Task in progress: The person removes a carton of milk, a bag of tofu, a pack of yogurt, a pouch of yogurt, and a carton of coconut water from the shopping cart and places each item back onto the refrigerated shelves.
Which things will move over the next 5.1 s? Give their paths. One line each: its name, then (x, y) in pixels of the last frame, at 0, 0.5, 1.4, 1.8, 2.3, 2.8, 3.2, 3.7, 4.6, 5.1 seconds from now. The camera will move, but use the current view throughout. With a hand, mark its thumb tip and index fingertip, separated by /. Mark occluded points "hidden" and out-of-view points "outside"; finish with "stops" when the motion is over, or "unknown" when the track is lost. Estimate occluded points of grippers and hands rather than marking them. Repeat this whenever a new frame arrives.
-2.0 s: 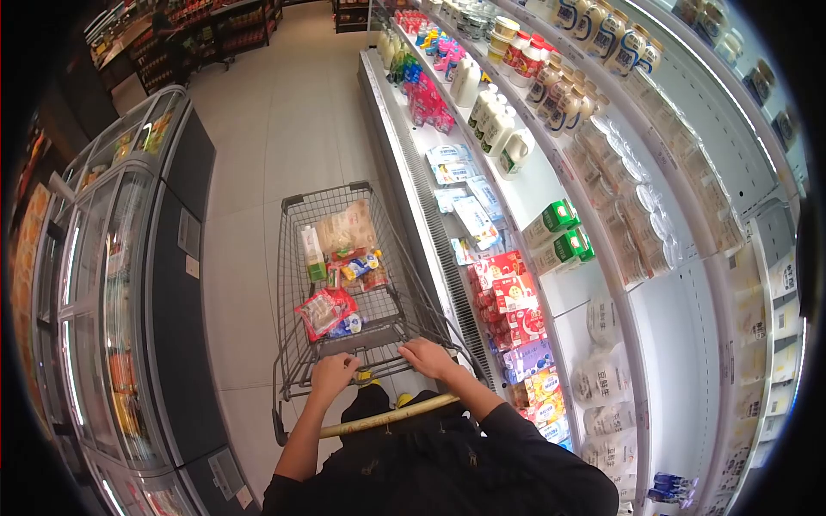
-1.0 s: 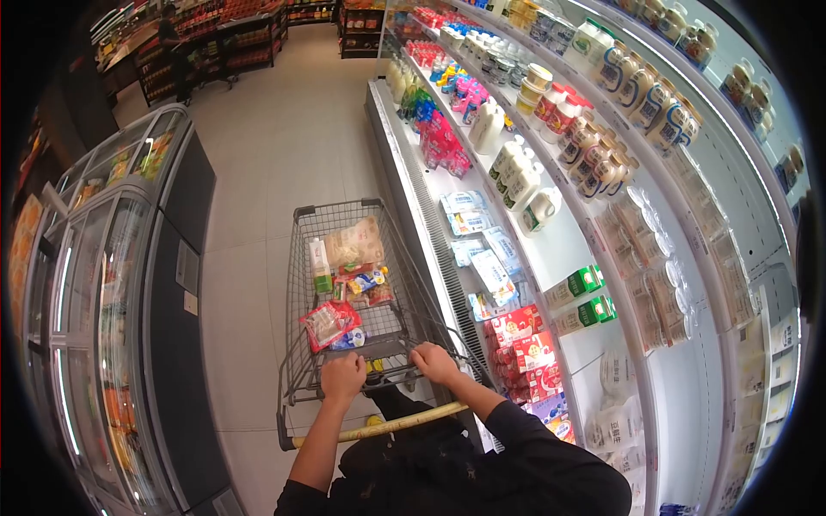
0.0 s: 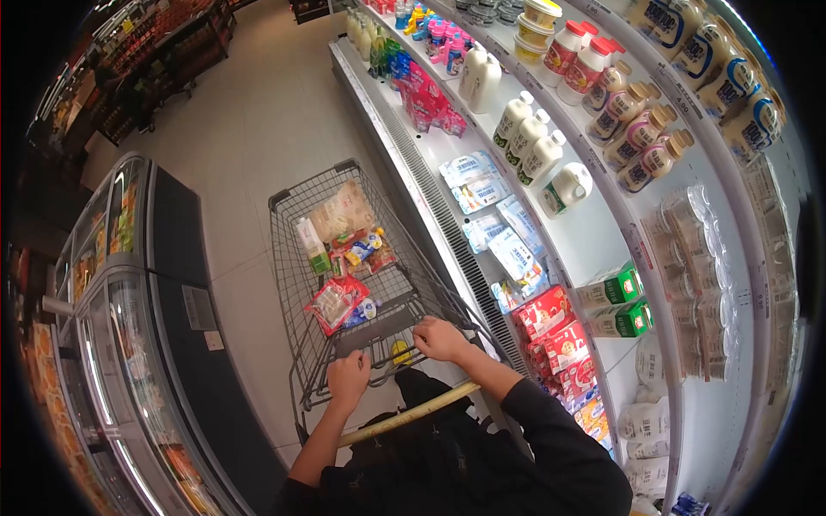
wire shopping cart with yellow handle: (356, 276) (352, 259) (337, 197) (328, 179) (316, 166) (316, 148) (319, 127) (319, 116) (308, 94) (299, 82)
left hand: (367, 354)/(362, 361) (358, 330)/(354, 335) (337, 257)/(333, 265) (331, 237)/(327, 244) (323, 216)/(321, 222) (317, 192)/(314, 199) (312, 169)/(309, 176) (311, 151)/(305, 160) (302, 122)/(298, 128) (296, 105)/(294, 110)
right hand: (418, 339)/(422, 339) (409, 315)/(413, 316) (389, 245)/(392, 249) (382, 226)/(385, 230) (369, 201)/(376, 208) (363, 180)/(368, 186) (356, 157)/(361, 163) (351, 141)/(356, 146) (340, 112)/(344, 116) (329, 94)/(334, 99)

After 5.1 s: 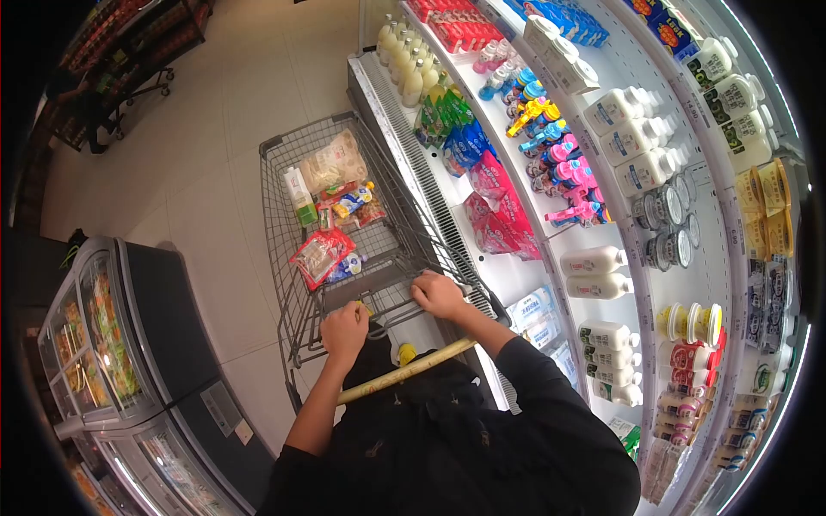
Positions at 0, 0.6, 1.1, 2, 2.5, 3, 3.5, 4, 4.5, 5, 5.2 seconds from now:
wire shopping cart with yellow handle: (348, 235) (347, 229) (366, 240) (391, 311) (406, 357) (414, 408) (420, 422) (428, 446) (433, 466) (442, 480) (448, 485)
blue yogurt pouch with purple cap: (346, 267) (346, 267) (346, 267) (346, 267) (346, 267) (346, 267) (346, 267) (346, 267) (434, 466) (446, 489) (460, 501)
left hand: (362, 309)/(358, 313) (358, 290)/(352, 298) (366, 307)/(361, 318) (396, 386)/(389, 386) (414, 433)/(406, 433) (439, 486)/(431, 487) (441, 479)/(432, 474) (452, 496)/(447, 493) (464, 513)/(459, 509) outside outside
right hand: (415, 289)/(419, 292) (406, 271)/(408, 274) (413, 289)/(417, 292) (427, 396)/(436, 382) (450, 435)/(456, 425) (468, 474)/(468, 467) (442, 455)/(443, 449) (436, 437)/(435, 424) (445, 452)/(446, 446) (449, 471)/(451, 466) (450, 489)/(453, 483)

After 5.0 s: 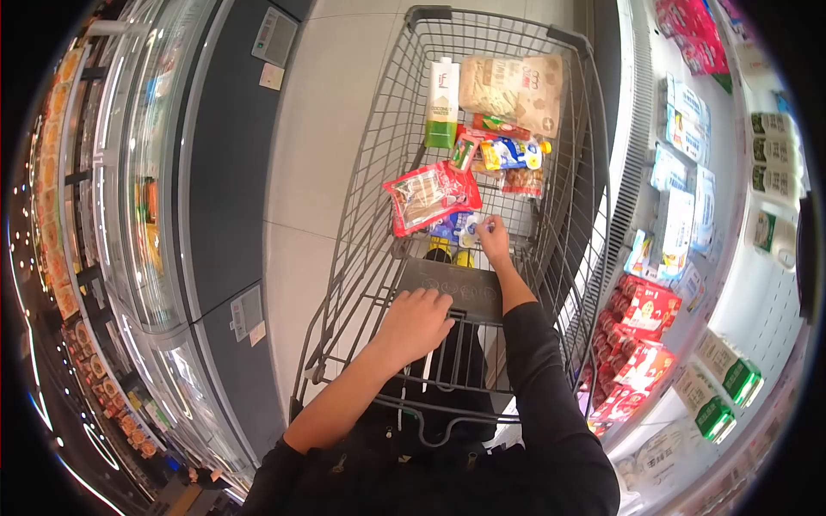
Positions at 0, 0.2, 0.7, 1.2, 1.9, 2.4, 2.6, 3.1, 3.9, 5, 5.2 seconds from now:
wire shopping cart with yellow handle: (465, 206) (467, 226) (470, 266) (470, 266) (470, 266) (470, 266) (470, 266) (470, 266) (470, 266) (441, 283) (438, 279)
blue yogurt pouch with purple cap: (457, 228) (472, 233) (426, 368) outside outside outside outside outside stops
left hand: (448, 323)/(444, 306) (442, 337)/(438, 311) (434, 380)/(424, 345) outside outside outside outside outside outside (367, 483)/(368, 474) (376, 468)/(374, 454)
right hand: (475, 226)/(484, 224) (465, 232)/(475, 231) (442, 401)/(443, 370) outside outside outside outside outside outside (446, 496)/(446, 488) (462, 486)/(459, 476)

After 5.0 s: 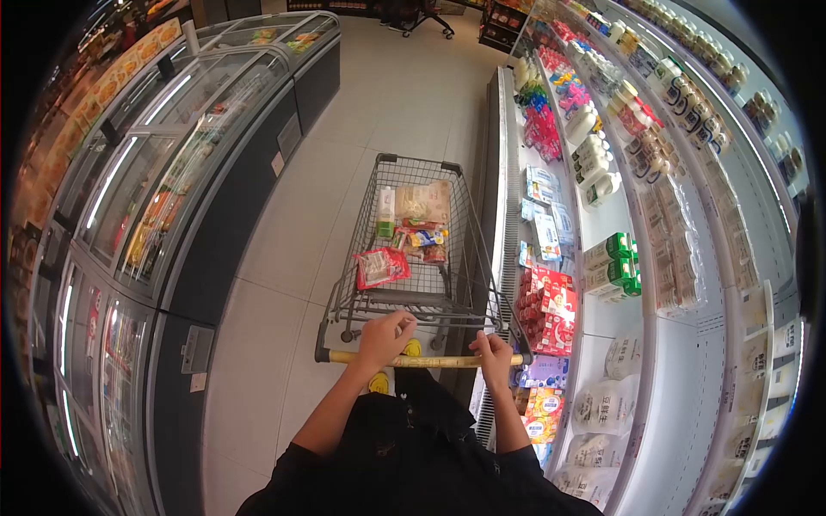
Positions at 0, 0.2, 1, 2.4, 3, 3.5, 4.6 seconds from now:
wire shopping cart with yellow handle: (416, 252) (416, 246) (409, 246) (436, 242) stops
blue and yellow yogurt pouch with yellow cap: (427, 237) (427, 237) (428, 238) (440, 235) (504, 356) outside outside
left hand: (415, 327)/(412, 324) (424, 292)/(421, 281) (413, 269)/(406, 261) (438, 256)/(432, 250) (488, 382)/(500, 355) outside outside
right hand: (478, 334)/(473, 346) (485, 294)/(479, 303) (431, 243)/(427, 251) (452, 234)/(447, 224) (505, 375)/(521, 364) outside outside

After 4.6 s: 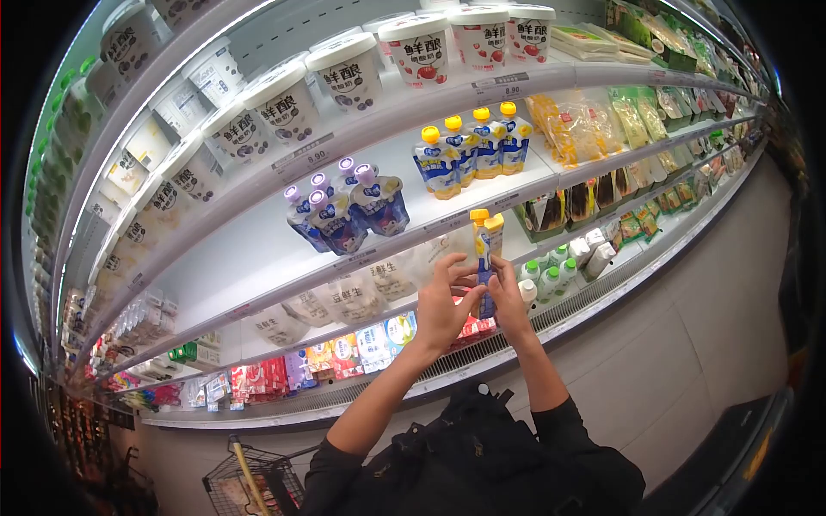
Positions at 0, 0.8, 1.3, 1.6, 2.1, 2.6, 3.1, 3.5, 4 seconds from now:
wire shopping cart with yellow handle: (252, 488) (252, 488) (252, 488) (252, 488) (252, 488) (252, 488) (264, 500) (266, 496) (255, 491)
blue and yellow yogurt pouch with yellow cap: (481, 264) (488, 183) (484, 154) (485, 155) (489, 154) (489, 154) (489, 154) (489, 154) hidden
left hand: (478, 287)/(466, 261) (491, 242)/(459, 187) (491, 237)/(472, 184) (489, 242)/(475, 191) (405, 300)/(408, 280) (259, 487)/(241, 486) (262, 508)/outside outside outside
right hand: (486, 277)/(489, 257) (495, 189)/(498, 174) (492, 179)/(511, 156) (489, 188)/(506, 161) (432, 259)/(433, 248) (320, 447)/(316, 447) (263, 509)/(256, 507) (252, 504)/(239, 492) (241, 498)/(229, 488)

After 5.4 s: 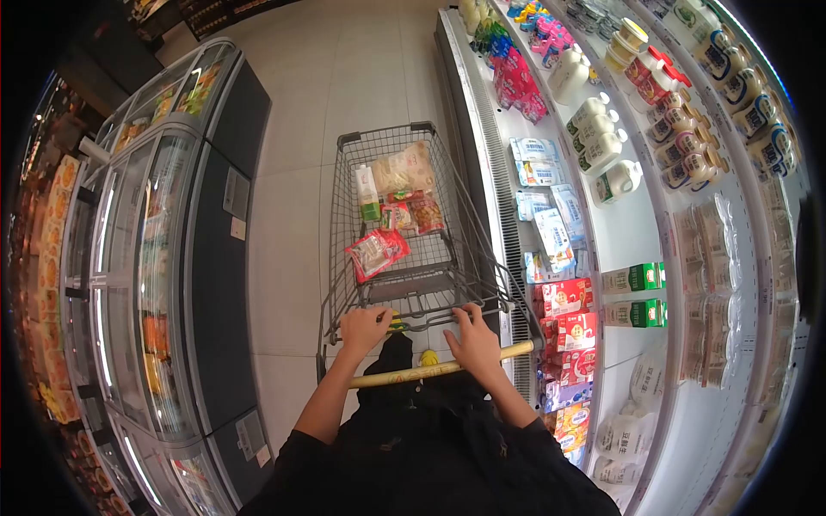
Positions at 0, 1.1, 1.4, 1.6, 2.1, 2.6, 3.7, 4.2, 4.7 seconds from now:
wire shopping cart with yellow handle: (405, 235) (393, 158) (404, 130) (415, 120) (435, 112) (434, 116) (396, 159) (397, 181) (404, 231)
left hand: (390, 312)/(385, 312) (375, 222)/(371, 225) (379, 193)/(375, 193) (382, 178)/(377, 181) (385, 164)/(381, 167) (381, 165)/(378, 169) (363, 207)/(353, 214) (360, 229)/(344, 235) (363, 279)/(350, 284)
right hand: (449, 332)/(457, 312) (432, 236)/(439, 222) (439, 194)/(444, 186) (440, 177)/(445, 176) (441, 159)/(448, 163) (439, 158)/(446, 162) (394, 209)/(402, 217) (388, 235)/(396, 240) (394, 297)/(404, 296)

